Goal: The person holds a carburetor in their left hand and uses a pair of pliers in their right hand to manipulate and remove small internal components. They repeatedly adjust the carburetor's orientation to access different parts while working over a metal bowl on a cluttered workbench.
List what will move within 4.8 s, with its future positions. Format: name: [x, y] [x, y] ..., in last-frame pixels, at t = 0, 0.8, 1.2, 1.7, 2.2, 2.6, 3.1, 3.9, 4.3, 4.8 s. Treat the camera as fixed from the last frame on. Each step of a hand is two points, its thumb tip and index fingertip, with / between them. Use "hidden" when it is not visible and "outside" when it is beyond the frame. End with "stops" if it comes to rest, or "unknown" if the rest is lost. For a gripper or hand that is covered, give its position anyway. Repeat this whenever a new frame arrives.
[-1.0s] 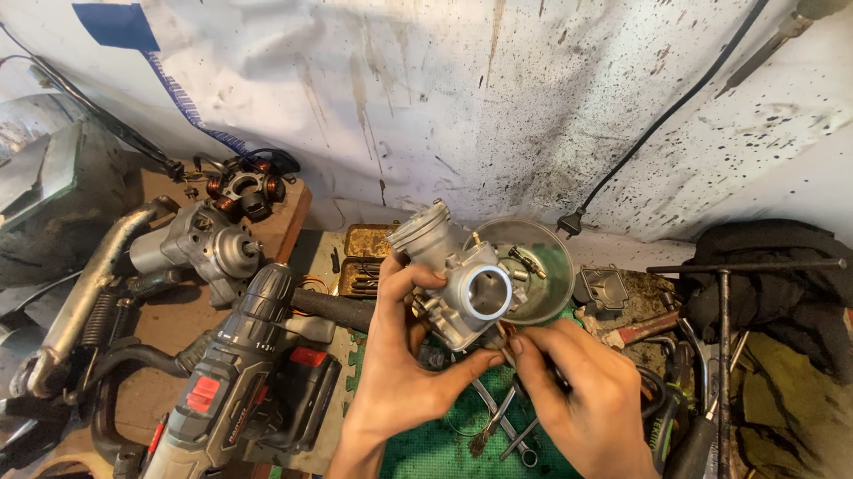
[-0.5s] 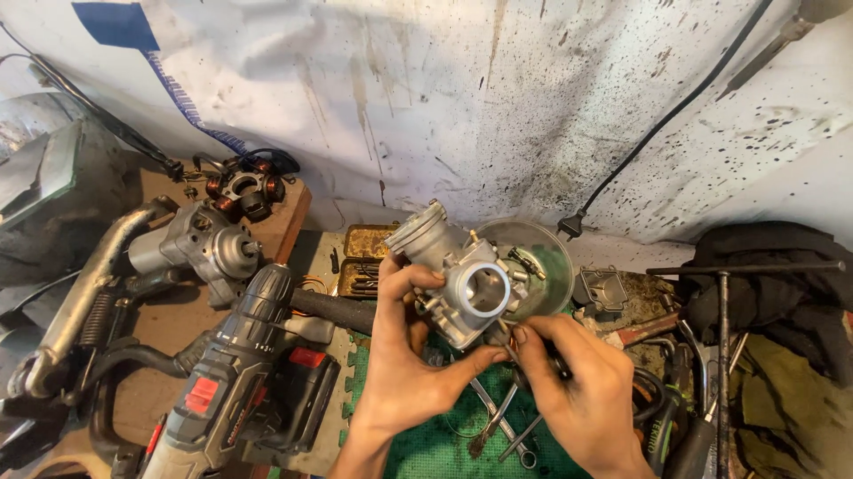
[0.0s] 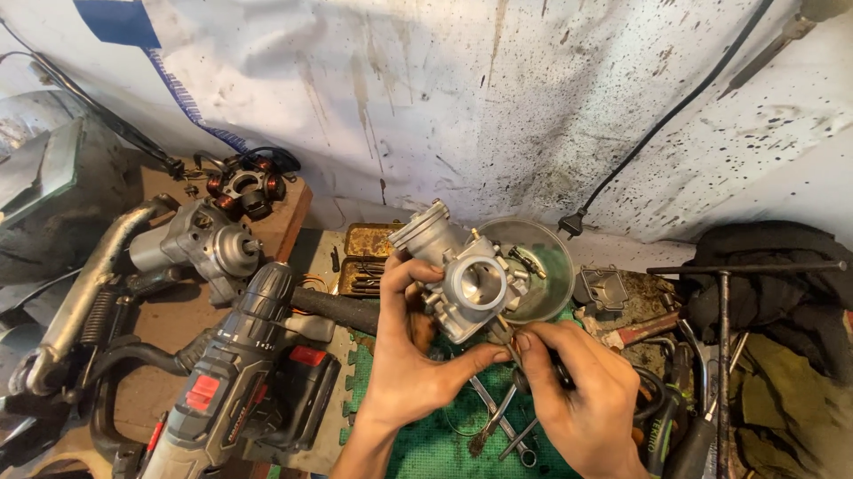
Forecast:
silver carburetor: [456, 274] [468, 273] [471, 275] [455, 281] [454, 280] [452, 280] [446, 280] [442, 273] [441, 275] [434, 281]
gray folding multi-tool: [546, 367] [550, 359] [555, 367] [519, 385] [521, 388] [523, 391] [531, 386] [526, 385] [533, 392] [526, 398]
left hand: [502, 354]/[438, 273] [480, 327]/[447, 235] [480, 308]/[442, 239] [458, 278]/[438, 247] [459, 281]/[433, 249] [457, 282]/[431, 248] [459, 286]/[420, 248] [458, 294]/[416, 243] [462, 297]/[419, 246] [455, 310]/[406, 254]
right hand: [527, 336]/[531, 326] [517, 361]/[523, 313] [514, 355]/[520, 312] [495, 376]/[490, 307] [505, 357]/[499, 316] [509, 364]/[502, 317] [509, 363]/[507, 319] [533, 340]/[529, 316] [541, 349]/[536, 316] [540, 351]/[533, 327]

